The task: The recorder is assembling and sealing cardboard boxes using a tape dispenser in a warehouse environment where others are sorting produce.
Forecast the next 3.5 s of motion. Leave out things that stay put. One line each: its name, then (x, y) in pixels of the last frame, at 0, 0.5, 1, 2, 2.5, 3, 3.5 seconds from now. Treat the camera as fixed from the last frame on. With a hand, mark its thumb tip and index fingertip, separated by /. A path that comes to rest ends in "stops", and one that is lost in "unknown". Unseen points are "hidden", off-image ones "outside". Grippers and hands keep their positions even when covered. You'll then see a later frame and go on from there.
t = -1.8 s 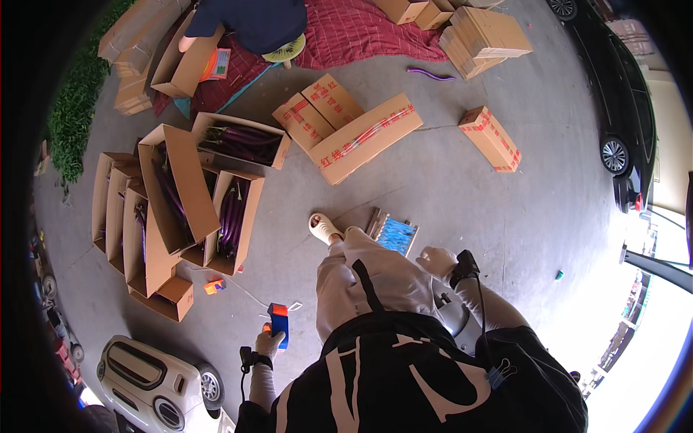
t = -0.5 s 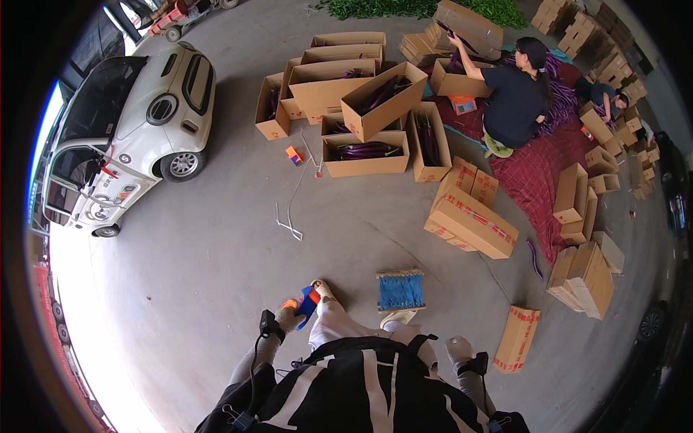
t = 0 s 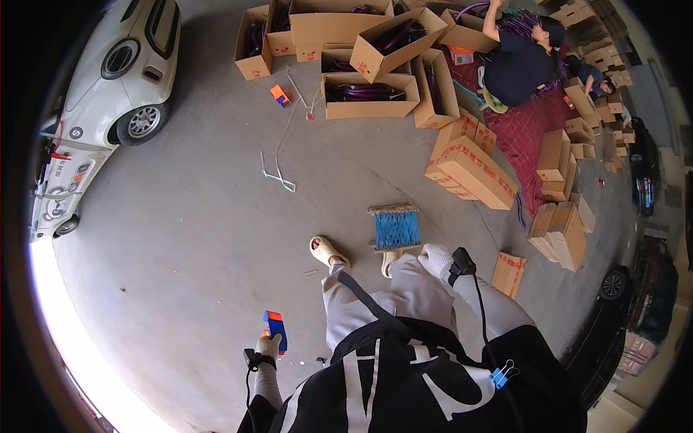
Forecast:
blue and orange tape dispenser: (275, 330) (311, 367) (315, 352) (161, 146) (164, 41) (184, 3) outside
folding stool with blue woven seat: (396, 228) (377, 219) (385, 210) (295, 120) (274, 42) (264, 1) outside
left hand: (280, 334)/(274, 334) (316, 375)/(318, 380) (321, 366)/(323, 370) (160, 151)/(161, 156) (161, 43)/(160, 49) (181, 3)/(176, 8) outside
right hand: (419, 255)/(424, 253) (372, 224)/(373, 215) (391, 204)/(399, 208) (289, 93)/(302, 96) (265, 8)/(272, 13) outside outside

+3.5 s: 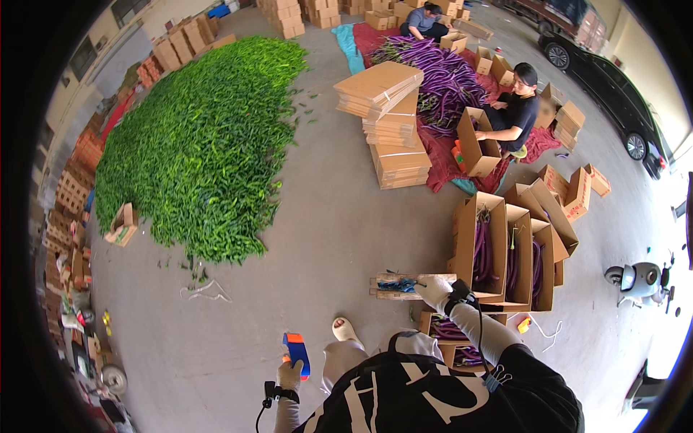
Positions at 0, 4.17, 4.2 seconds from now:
blue and orange tape dispenser: (296, 354) (393, 115) (390, 114)
bundle of flattened cardboard boxes: (379, 87) (354, 106) (351, 108)
left hand: (301, 362)/(296, 361) (315, 127)/(313, 127) (314, 133)/(312, 132)
right hand: (415, 285)/(418, 283) (391, 115)/(396, 114) (390, 115)/(395, 114)

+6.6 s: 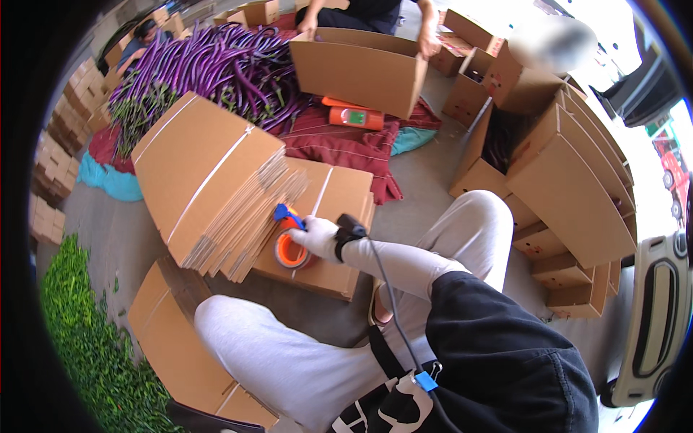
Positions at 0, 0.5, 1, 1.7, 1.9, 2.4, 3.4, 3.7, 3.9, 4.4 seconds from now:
black smartphone: (211, 419) (351, 161) (407, 159) (353, 171) (361, 164) (366, 157) (369, 168) (358, 163) (367, 167) hidden
left hand: (241, 422)/(219, 412) (349, 187)/(331, 167) (147, 290)/(145, 282) (162, 257)/(162, 260) (161, 276)/(159, 277) (149, 289)/(149, 289) (126, 319)/(123, 311) (140, 375)/(139, 363) (155, 368)/(150, 359) (151, 346)/(154, 338)
right hand: (291, 234)/(304, 231) (363, 160)/(354, 157) (409, 159)/(412, 153) (363, 180)/(363, 173) (374, 168)/(375, 165) (386, 162)/(385, 156) (384, 173)/(393, 161) (374, 180)/(375, 175) (380, 175)/(385, 163) (378, 170)/(385, 159)

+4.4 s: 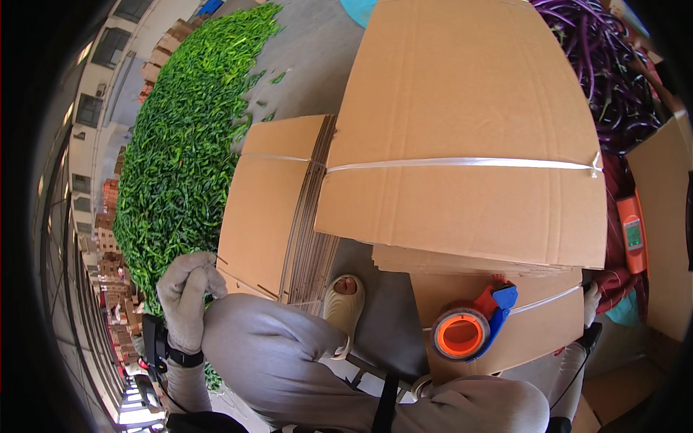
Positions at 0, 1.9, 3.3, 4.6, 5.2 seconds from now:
blue and orange tape dispenser: (473, 323) (356, 296) (332, 293) (321, 294) (330, 291)
left hand: (198, 268)/(209, 258) (312, 308)/(313, 304) (313, 292)/(309, 292) (299, 277)/(294, 283) (301, 273)/(290, 282)
right hand: (583, 287)/(596, 285) (364, 318)/(374, 285) (344, 313)/(345, 281) (334, 307)/(334, 283) (340, 309)/(341, 282)

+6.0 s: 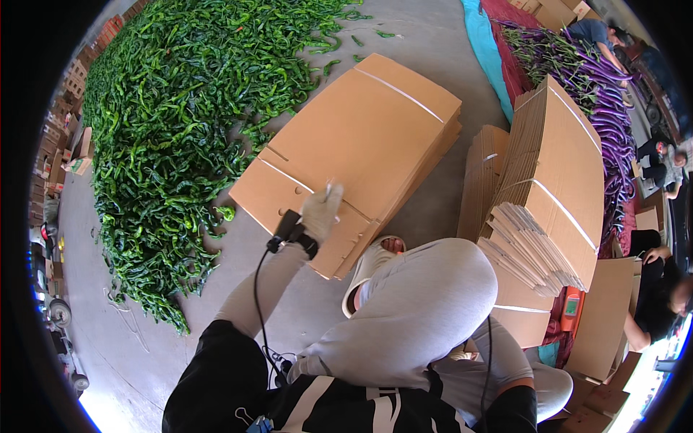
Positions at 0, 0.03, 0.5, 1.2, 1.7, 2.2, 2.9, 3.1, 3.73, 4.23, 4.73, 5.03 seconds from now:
blue and orange tape dispenser: hidden hidden hidden hidden (430, 249) (424, 278) (398, 231) (392, 229) (399, 229) (412, 250) (470, 296) (506, 305)
white plastic strap: (295, 180) (292, 180) (176, 178) (101, 266) (265, 311) stops
white plastic strap: (401, 94) (401, 94) (401, 94) (401, 94) (401, 94) (393, 106) (346, 146) (347, 144) (356, 143) (374, 168) (362, 146) (365, 135)
left hand: (338, 187)/(337, 204) (321, 190)/(317, 199) (218, 169)/(224, 183) (139, 366)/(148, 374) (366, 143)/(367, 119) (432, 158)/(430, 156) (374, 214)/(377, 212) (374, 216)/(376, 213) (380, 214)/(381, 212) (400, 165)/(396, 157) (382, 198)/(391, 184) (393, 155)/(389, 164)
right hand: (411, 278)/(422, 261) (411, 276)/(421, 260) (416, 265)/(427, 252) (410, 254)/(419, 244) (428, 266)/(438, 248) (422, 295)/(437, 276) (395, 247)/(408, 235) (388, 245)/(403, 233) (398, 244)/(409, 235) (411, 267)/(423, 254) (476, 317)/(486, 293) (504, 329)/(522, 302)

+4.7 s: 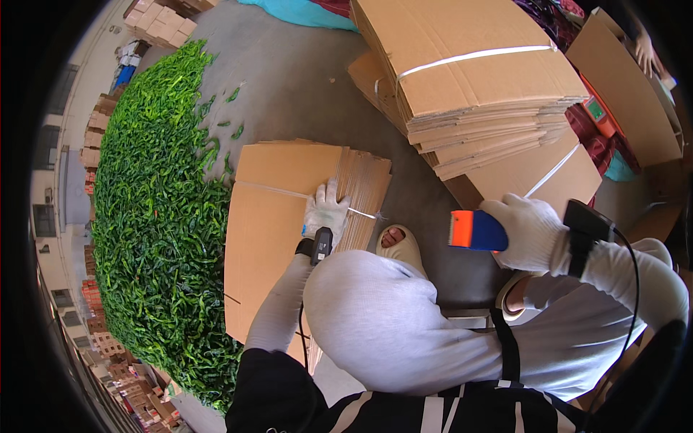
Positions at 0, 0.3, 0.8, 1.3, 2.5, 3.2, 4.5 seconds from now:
blue and orange tape dispenser: (478, 231) (515, 212) (484, 208) (423, 207) (570, 42) (494, 39) (481, 47)
bundle of flattened cardboard boxes: (292, 233) (292, 233) (292, 233) (292, 233) (287, 250) (302, 255) (254, 335)
white plastic strap: (298, 195) (290, 186) (201, 168) hidden hidden hidden hidden
single flattened cardboard box: hidden hidden hidden hidden hidden (304, 242) (224, 312)
left hand: (348, 213)/(343, 197) (316, 180)/(323, 187) (93, 157)/(96, 156) unknown
right hand: (502, 243)/(491, 213) (535, 236)/(529, 195) (519, 231)/(500, 189) (453, 223)/(421, 196) unknown

